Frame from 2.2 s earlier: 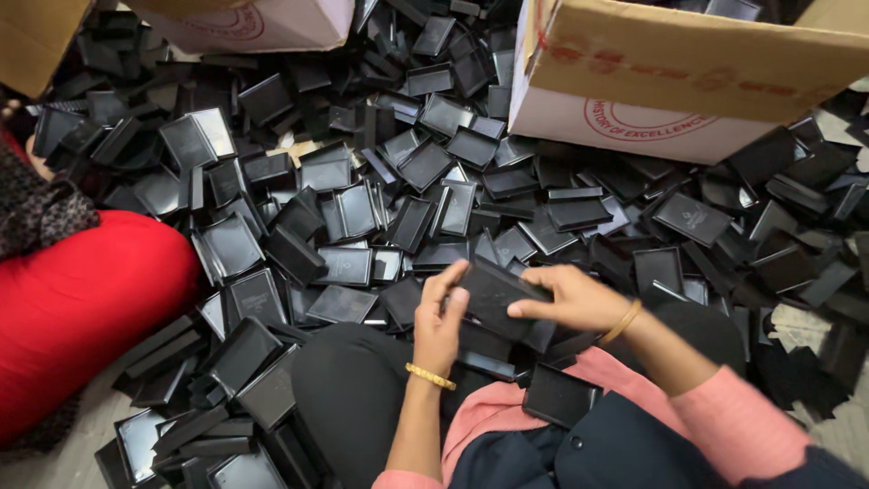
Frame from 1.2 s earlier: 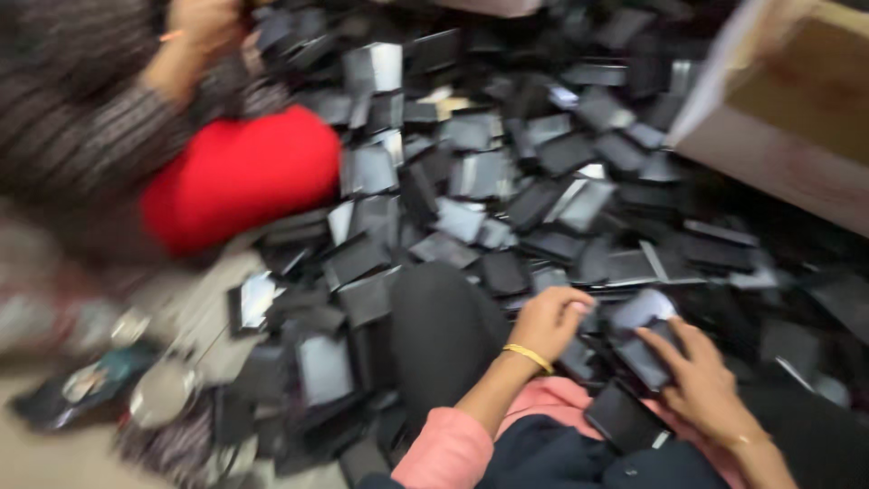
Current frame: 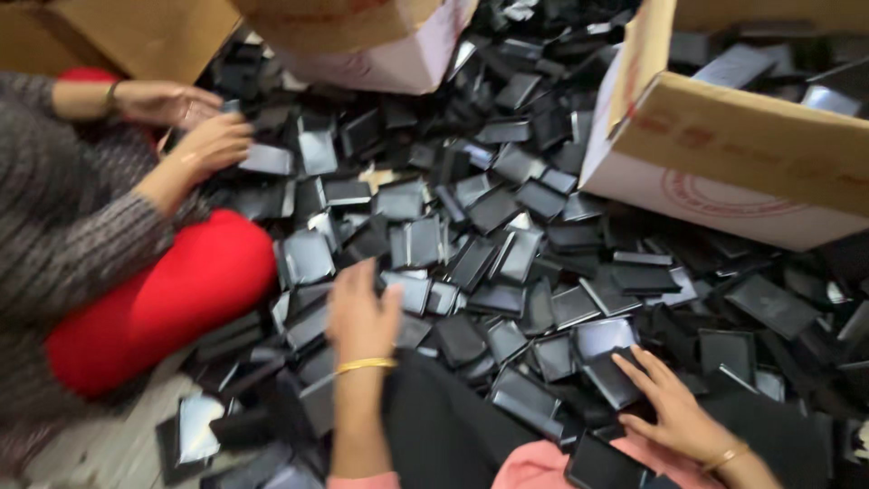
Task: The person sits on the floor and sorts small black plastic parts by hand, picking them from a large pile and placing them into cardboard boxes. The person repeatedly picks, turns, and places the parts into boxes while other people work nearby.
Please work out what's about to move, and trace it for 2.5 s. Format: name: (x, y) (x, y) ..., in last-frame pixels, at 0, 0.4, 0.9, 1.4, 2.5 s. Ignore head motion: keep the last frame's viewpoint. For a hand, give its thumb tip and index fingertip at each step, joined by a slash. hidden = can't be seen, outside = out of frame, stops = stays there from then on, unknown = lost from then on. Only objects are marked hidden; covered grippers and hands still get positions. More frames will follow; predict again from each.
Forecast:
open cardboard box with white base and red round stamp: (733, 136) (814, 43) (852, 154) outside outside
black rectangular plastic case: (614, 372) (599, 340) (599, 340) (599, 340) hidden
left hand: (401, 290)/(370, 267) (511, 281)/(507, 272) (498, 286)/(496, 279) (504, 305)/(501, 295) (657, 362)/(640, 324)
right hand: (615, 401)/(613, 334) (779, 167)/(845, 122) (860, 257)/outside (860, 258)/outside outside

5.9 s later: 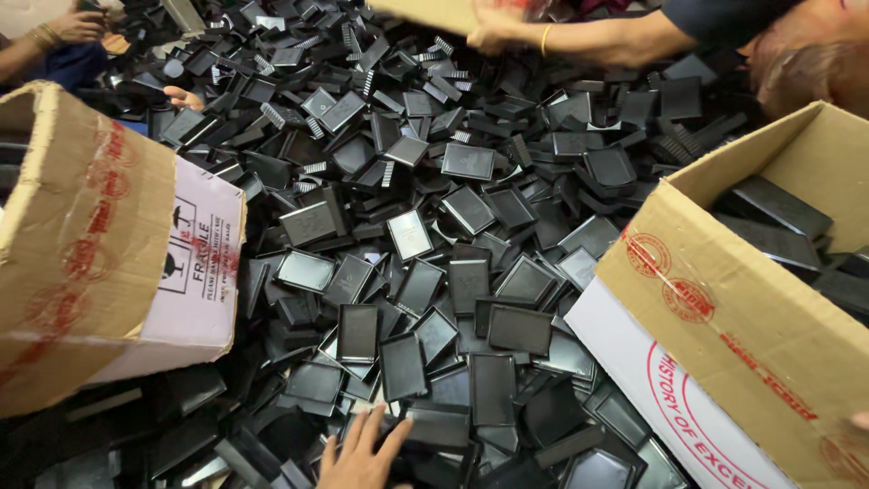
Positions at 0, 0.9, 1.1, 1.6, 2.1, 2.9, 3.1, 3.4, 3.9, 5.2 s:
open cardboard box with white base and red round stamp: hidden (783, 320) (764, 324) (817, 318) (804, 313) (809, 302) (827, 306) (855, 320) (832, 322) (839, 312)
left hand: (401, 470)/(406, 414) (446, 46)/(451, 26) (503, 141)/(498, 133) (498, 329)/(493, 286) (398, 246)/(418, 239) (508, 190)/(499, 193) (586, 169)/(563, 162) (585, 223)/(580, 176) (501, 482)/(522, 434) (562, 393)/(561, 342)

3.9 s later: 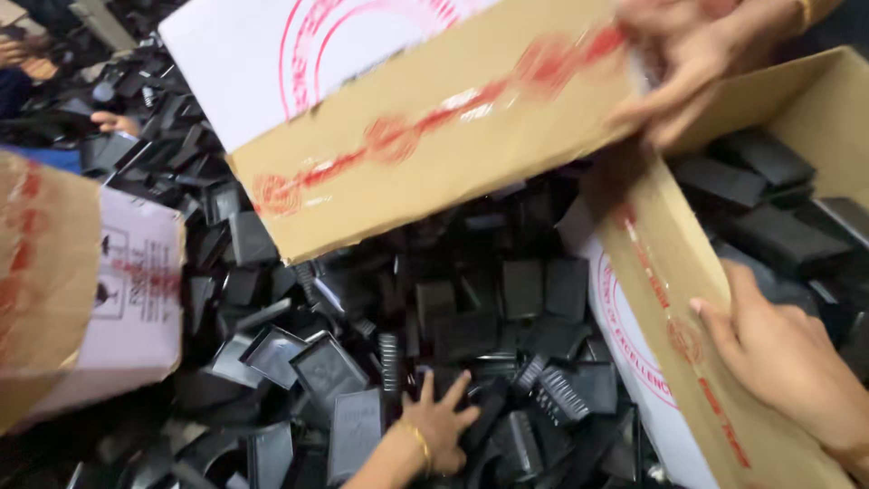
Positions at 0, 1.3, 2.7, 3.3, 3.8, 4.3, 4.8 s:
open cardboard box with white base and red round stamp: (733, 278) (739, 269) (767, 245) (759, 240) (716, 236) (702, 250) (702, 250)
left hand: (454, 457)/(472, 412) (505, 370)/(504, 323) outside outside outside outside (324, 285)/(302, 259)
right hand: (695, 304)/(717, 265) (697, 306)/(715, 265) (644, 309)/(669, 256) (648, 296)/(673, 253) (652, 287)/(679, 251) (681, 259)/(699, 239) (644, 292)/(662, 255)

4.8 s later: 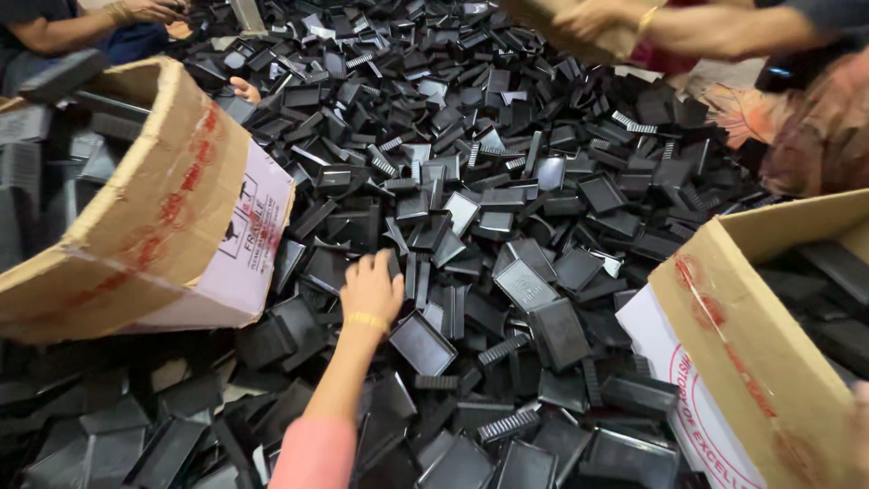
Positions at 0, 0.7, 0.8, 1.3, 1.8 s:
bunch of black plastic parts: hidden (499, 312) (494, 334) (471, 342) (413, 405)
left hand: (405, 280)/(392, 250) (387, 202)/(350, 178) (376, 201)/(345, 182) (417, 264)/(409, 257) (394, 437)/(399, 415)
right hand: (770, 364)/(797, 332) (661, 257)/(653, 233) (666, 241)/(650, 219) (511, 264)/(508, 287) (443, 415)/(439, 383)

